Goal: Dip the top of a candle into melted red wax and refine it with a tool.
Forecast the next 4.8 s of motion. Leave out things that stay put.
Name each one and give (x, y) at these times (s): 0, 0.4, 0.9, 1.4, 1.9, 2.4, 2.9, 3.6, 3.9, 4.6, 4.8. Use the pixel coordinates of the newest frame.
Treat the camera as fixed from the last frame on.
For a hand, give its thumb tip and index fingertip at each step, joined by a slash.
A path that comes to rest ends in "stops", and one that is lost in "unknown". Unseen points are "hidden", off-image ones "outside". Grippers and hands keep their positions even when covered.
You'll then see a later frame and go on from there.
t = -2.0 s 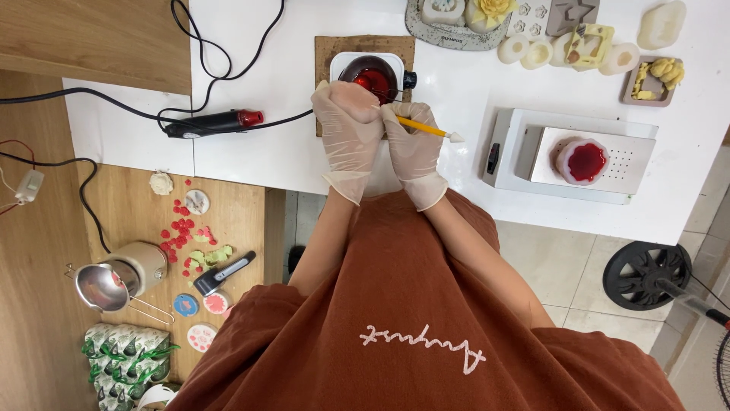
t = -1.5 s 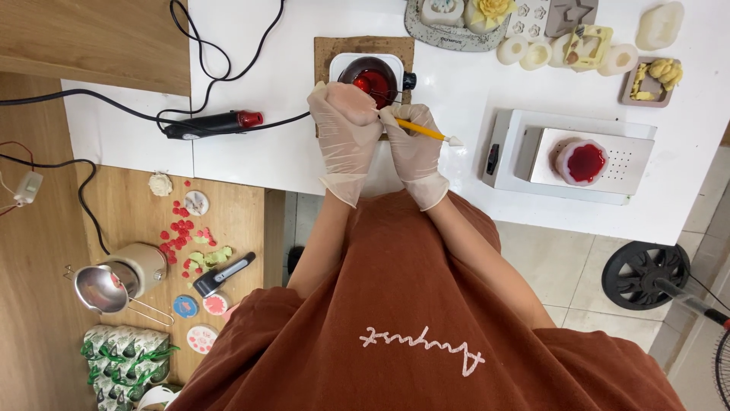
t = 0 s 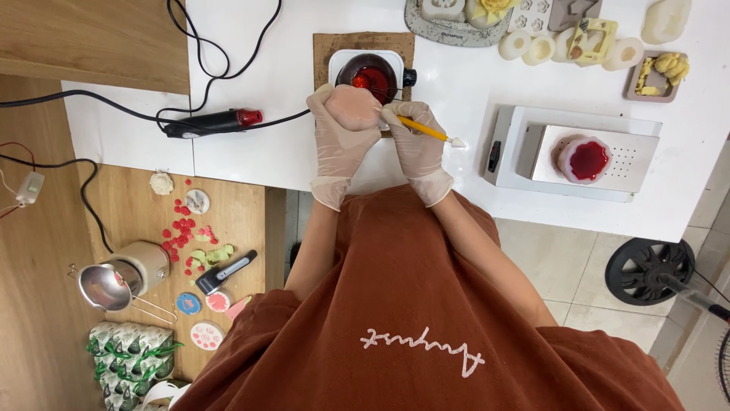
pink flower-shaped candle: (354, 107) (354, 108) (348, 103) (349, 103) (347, 103) (344, 103) (360, 105) (342, 111) (340, 112) (331, 114) (351, 103)
yellow sculpting tool with white tips: (420, 128) (421, 123) (426, 120) (419, 119) (422, 114) (425, 114) (424, 120) (413, 122) (408, 123) (419, 118) (407, 127)
left hand: (380, 126)/(334, 90) (378, 130)/(336, 87) (373, 122)/(327, 82) (376, 122)/(328, 81) (373, 122)/(322, 82) (374, 113)/(325, 93) (343, 91)/(356, 94) (359, 106)/(329, 107) (357, 105)/(327, 109) (337, 95)/(344, 102) (327, 88)/(361, 85)
right hand: (386, 116)/(390, 114) (389, 110)/(395, 109) (392, 105)/(394, 107) (387, 107)/(392, 106) (387, 99)/(388, 99) (393, 99)/(396, 98) (388, 101)/(390, 100) (378, 106)/(386, 109) (374, 106)/(381, 110) (386, 100)/(387, 101) (368, 108)/(374, 110)

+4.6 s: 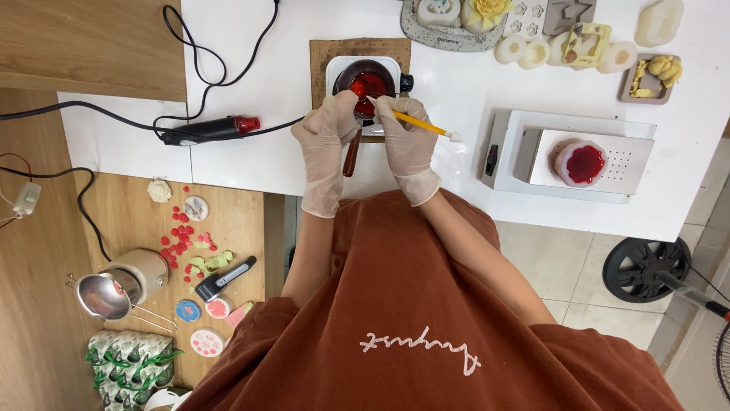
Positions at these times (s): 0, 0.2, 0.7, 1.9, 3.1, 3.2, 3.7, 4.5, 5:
pink flower-shaped candle: (327, 118) (347, 107) (355, 116) (359, 114) (355, 110) (348, 110) (339, 105) stops
yellow sculpting tool with white tips: (415, 121) (403, 130) (401, 129) (413, 130) (421, 129) (420, 134) (420, 136) (409, 140) (408, 134)
left hand: (332, 100)/(340, 105) (323, 93)/(357, 89) (336, 101)/(356, 105) (342, 101)/(364, 107) (329, 101)/(345, 91) (342, 106)/(333, 85) (334, 107)/(320, 91) (348, 102)/(320, 78) (348, 108)/(315, 88)
right hand: (381, 103)/(383, 104) (364, 112)/(370, 114) (368, 108)/(377, 110) (375, 112)/(383, 117) (380, 110)/(386, 111) (377, 114)/(384, 117) (380, 115)/(388, 120) (374, 118)/(385, 117) (376, 114)/(384, 115)

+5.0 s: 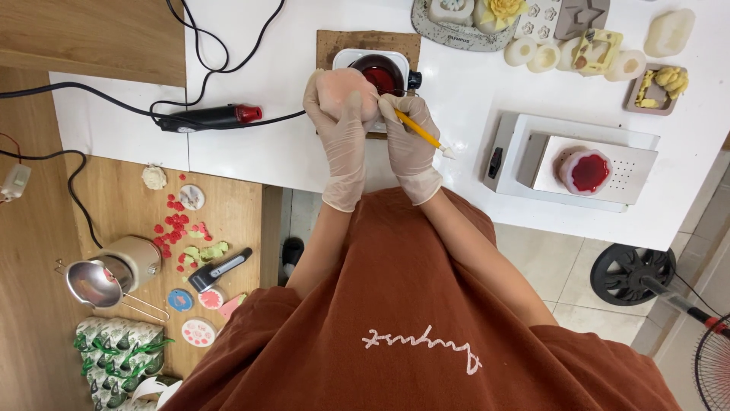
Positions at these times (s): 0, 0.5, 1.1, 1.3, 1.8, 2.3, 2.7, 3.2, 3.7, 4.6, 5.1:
pink flower-shaped candle: (346, 95) (341, 99) (347, 103) (349, 106) (348, 105) (349, 106) (350, 107) (347, 101) (340, 99) (364, 97) (365, 98)
yellow sculpting tool with white tips: (415, 128) (410, 120) (418, 131) (416, 130) (415, 125) (421, 116) (420, 121) (427, 117) (446, 111) (414, 113) (415, 118)
left hand: (354, 97)/(320, 75) (351, 104)/(317, 79) (340, 103)/(327, 81) (341, 104)/(335, 88) (343, 102)/(331, 79) (344, 102)/(335, 83) (345, 106)/(337, 88) (342, 99)/(335, 83) (291, 92)/(333, 74) (334, 89)/(362, 70) (336, 90)/(362, 74)
right hand: (383, 105)/(391, 107) (378, 102)/(386, 107) (383, 115)/(392, 118) (383, 116)/(392, 118) (384, 108)/(389, 112) (388, 99)/(392, 104) (388, 106)/(390, 108) (395, 99)/(401, 105) (412, 92)/(414, 102) (380, 99)/(386, 103) (382, 105)/(390, 109)

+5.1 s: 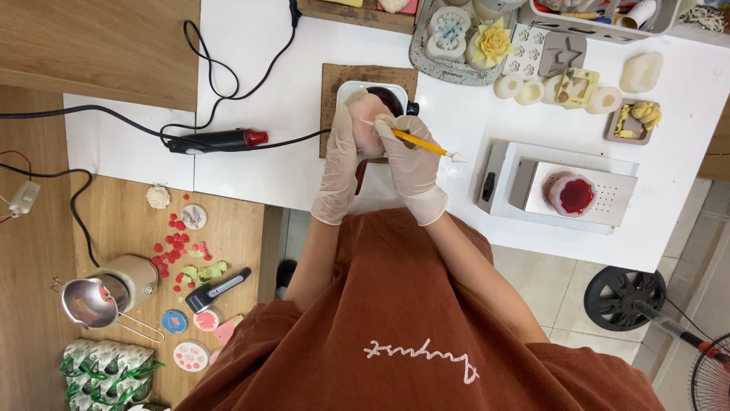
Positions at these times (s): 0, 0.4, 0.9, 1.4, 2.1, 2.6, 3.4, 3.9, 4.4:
yellow sculpting tool with white tips: (413, 139) (406, 148) (411, 148) (412, 152) (417, 147) (439, 134) (405, 151) (408, 150) (407, 144)
left hand: (340, 113)/(364, 100) (343, 117)/(361, 99) (346, 113)/(367, 97) (343, 112)/(371, 101) (345, 110)/(375, 103) (372, 110)/(365, 86) (373, 110)/(359, 83) (367, 107)/(363, 86) (361, 102)/(364, 86)
right hand: (382, 128)/(389, 131) (378, 129)/(388, 132) (381, 129)/(391, 132) (380, 134)/(389, 136) (384, 127)/(393, 132) (415, 115)/(407, 115) (396, 141)/(396, 132) (401, 137)/(403, 139) (410, 130)/(403, 133)

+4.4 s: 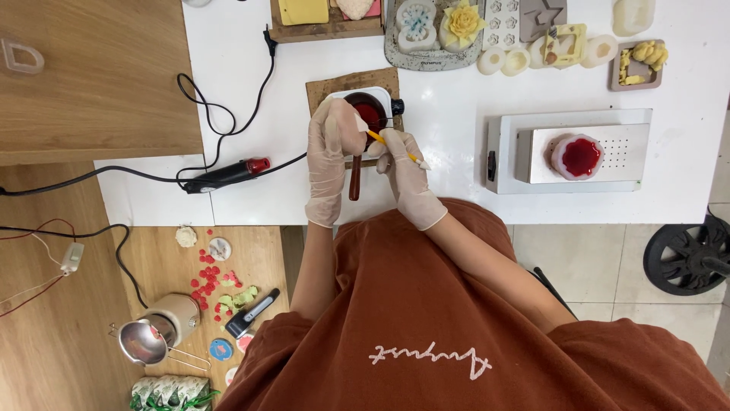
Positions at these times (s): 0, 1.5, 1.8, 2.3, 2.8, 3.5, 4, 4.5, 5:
left hand: (330, 117)/(335, 101) (321, 115)/(326, 97) (320, 116)/(325, 96) (321, 117)/(328, 100) (323, 121)/(327, 103) (333, 125)/(329, 104) (323, 119)/(328, 104) stops

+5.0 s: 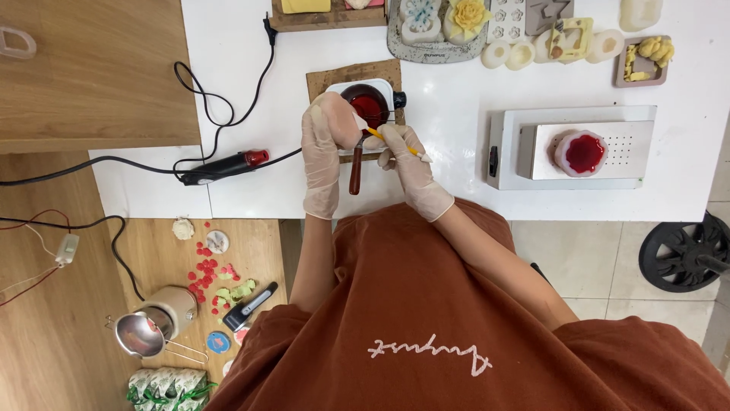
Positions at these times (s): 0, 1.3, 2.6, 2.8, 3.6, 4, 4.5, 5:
pink flower-shaped candle: (339, 120) (324, 118) (324, 118) (324, 121) (338, 127) (332, 123) stops
left hand: (319, 115)/(328, 102) (282, 114)/(317, 102) (290, 119)/(328, 119) (294, 122)/(330, 105) (324, 132)/(351, 123) (323, 126)/(344, 112) (321, 125)/(341, 112) (316, 131)/(346, 122)

